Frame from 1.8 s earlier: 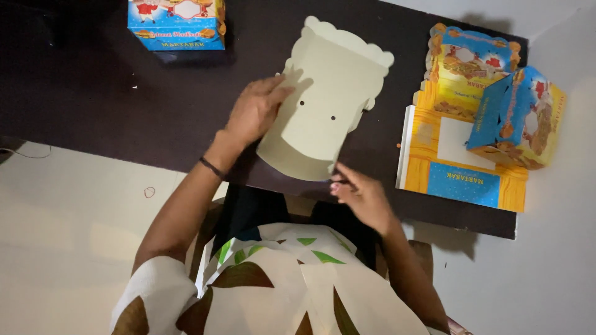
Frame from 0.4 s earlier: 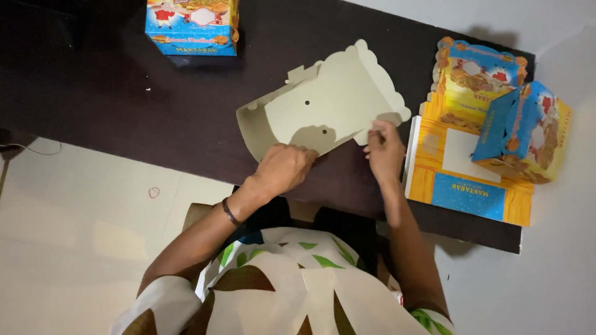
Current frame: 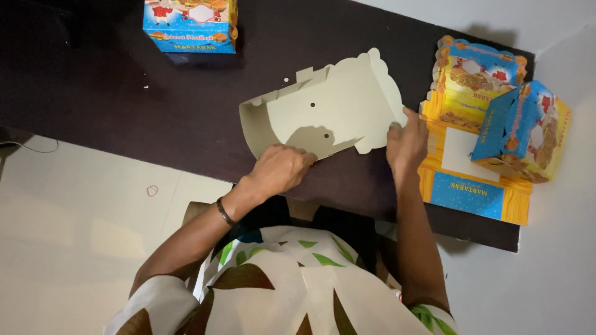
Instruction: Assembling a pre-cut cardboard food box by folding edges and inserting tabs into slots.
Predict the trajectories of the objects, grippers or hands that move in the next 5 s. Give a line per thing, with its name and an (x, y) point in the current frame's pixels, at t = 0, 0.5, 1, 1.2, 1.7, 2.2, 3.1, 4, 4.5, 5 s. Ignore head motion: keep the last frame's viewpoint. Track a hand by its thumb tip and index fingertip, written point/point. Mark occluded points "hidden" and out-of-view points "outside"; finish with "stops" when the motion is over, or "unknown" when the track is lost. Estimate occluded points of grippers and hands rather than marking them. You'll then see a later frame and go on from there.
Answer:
left hand: (303, 164)/(299, 172) (301, 168)/(295, 172) (301, 169)/(302, 170) (303, 169)/(303, 170) (308, 170)/(304, 172) (300, 167)/(307, 167) (302, 164)/(307, 166) (306, 163)/(311, 166) (312, 165)/(302, 174) (311, 162)/(290, 170)
right hand: (397, 126)/(407, 110) (409, 123)/(410, 106) (378, 141)/(378, 116) (347, 153)/(346, 144) (339, 145)/(341, 141) (324, 148)/(328, 150) (331, 167)/(352, 147) (321, 163)/(319, 152) (320, 165)/(325, 153) (327, 160)/(327, 153)

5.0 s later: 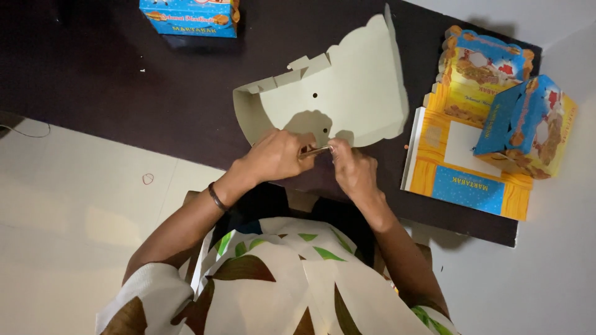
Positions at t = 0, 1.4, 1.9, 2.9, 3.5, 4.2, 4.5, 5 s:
partly folded cardboard food box: (326, 104) (319, 114) (320, 113) (324, 123) (323, 122) (325, 112) (325, 110) (319, 106)
left hand: (316, 153)/(294, 161) (293, 75)/(296, 64) (291, 76)/(298, 77) (313, 89)/(321, 86) (319, 93)/(320, 99) (319, 86)/(309, 83) (322, 84)/(310, 81) (317, 81)/(315, 68)
right hand: (331, 151)/(331, 144) (302, 160)/(311, 153) (307, 163)/(314, 162) (329, 168)/(331, 162) (326, 165)/(328, 161) (333, 149)/(337, 146) (329, 148)/(332, 143) (300, 157)/(314, 144)

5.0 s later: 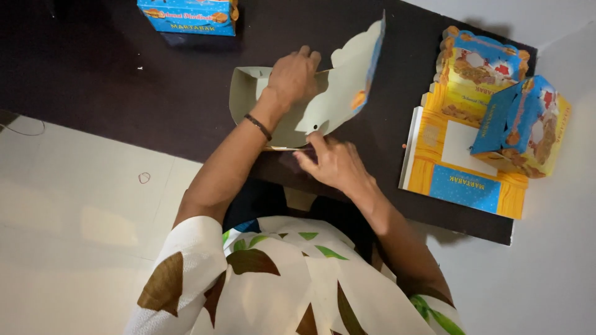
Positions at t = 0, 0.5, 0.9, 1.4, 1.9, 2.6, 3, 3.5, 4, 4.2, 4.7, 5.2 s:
partly folded cardboard food box: (319, 104) (305, 101) (295, 96) (289, 98) (287, 100) (294, 104) (287, 109) stops
left hand: (316, 78)/(314, 66) (294, 76)/(305, 65) (317, 127)/(310, 126) (304, 130)/(286, 145) (297, 137)/(277, 157) (297, 151)/(292, 154) (285, 150)/(273, 157) (286, 155)/(271, 159) stops
right hand: (299, 155)/(313, 142) (298, 149)/(308, 146) (307, 146)/(310, 146) (299, 155)/(299, 142) (301, 153)/(305, 144) (299, 159)/(297, 159) (293, 166)/(294, 167) (291, 163)/(295, 167) (289, 169)/(291, 171) (294, 166)/(291, 170) (289, 170)/(290, 167) (291, 172)/(288, 163)

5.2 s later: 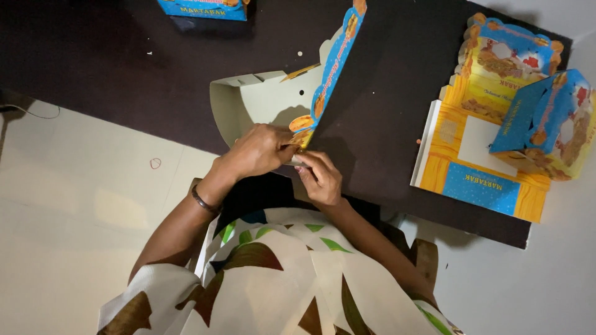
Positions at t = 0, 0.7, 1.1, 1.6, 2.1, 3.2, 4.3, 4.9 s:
partly folded cardboard food box: (295, 100) (307, 109) (311, 110) (308, 110) (305, 110) (281, 106) (288, 111) (290, 112)
left hand: (296, 149)/(281, 153) (294, 156)/(291, 157) (299, 159)/(309, 148) (300, 154)/(295, 154) (298, 158)/(299, 154) (297, 153)/(291, 153) (303, 156)/(299, 154) (304, 157)/(302, 158)
right hand: (300, 166)/(297, 156) (299, 168)/(296, 159) (298, 168)/(299, 163) (299, 169)/(295, 164) (298, 168)/(294, 166) (314, 158)/(308, 152) (310, 168)/(302, 163) (314, 171)/(308, 166)

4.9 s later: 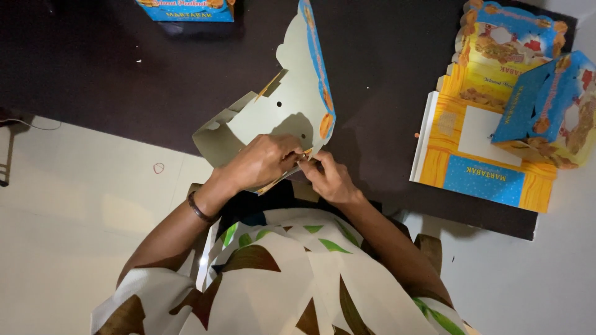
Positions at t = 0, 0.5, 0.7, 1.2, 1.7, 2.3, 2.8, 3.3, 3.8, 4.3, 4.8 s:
left hand: (296, 158)/(295, 159) (296, 160)/(298, 157) (302, 158)/(306, 154) (297, 159)/(304, 160) (298, 154)/(300, 155) (299, 153)/(299, 149) (298, 148)/(297, 144) (297, 152)/(299, 146) (297, 152)/(296, 150) (297, 158)/(295, 153) (298, 162)/(300, 158)

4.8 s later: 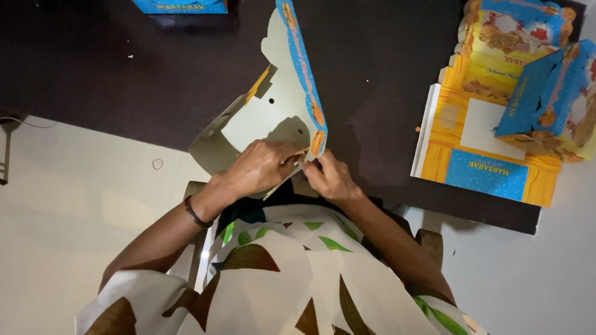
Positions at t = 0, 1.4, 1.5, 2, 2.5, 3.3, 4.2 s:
partly folded cardboard food box: (274, 111) (272, 112) (273, 113) (281, 113) (279, 113) (284, 116) (288, 118)
left hand: (296, 160)/(299, 156) (297, 155)/(289, 157) (300, 157)/(290, 162) (311, 156)/(299, 161) (306, 155)/(316, 144) (299, 159)/(317, 139) (304, 168)/(326, 145)
right hand: (304, 165)/(303, 163) (304, 163)/(306, 165) (305, 160)/(305, 165) (317, 161)/(319, 167) (316, 155)/(317, 161) (322, 153)/(320, 159) (326, 151)/(325, 152)

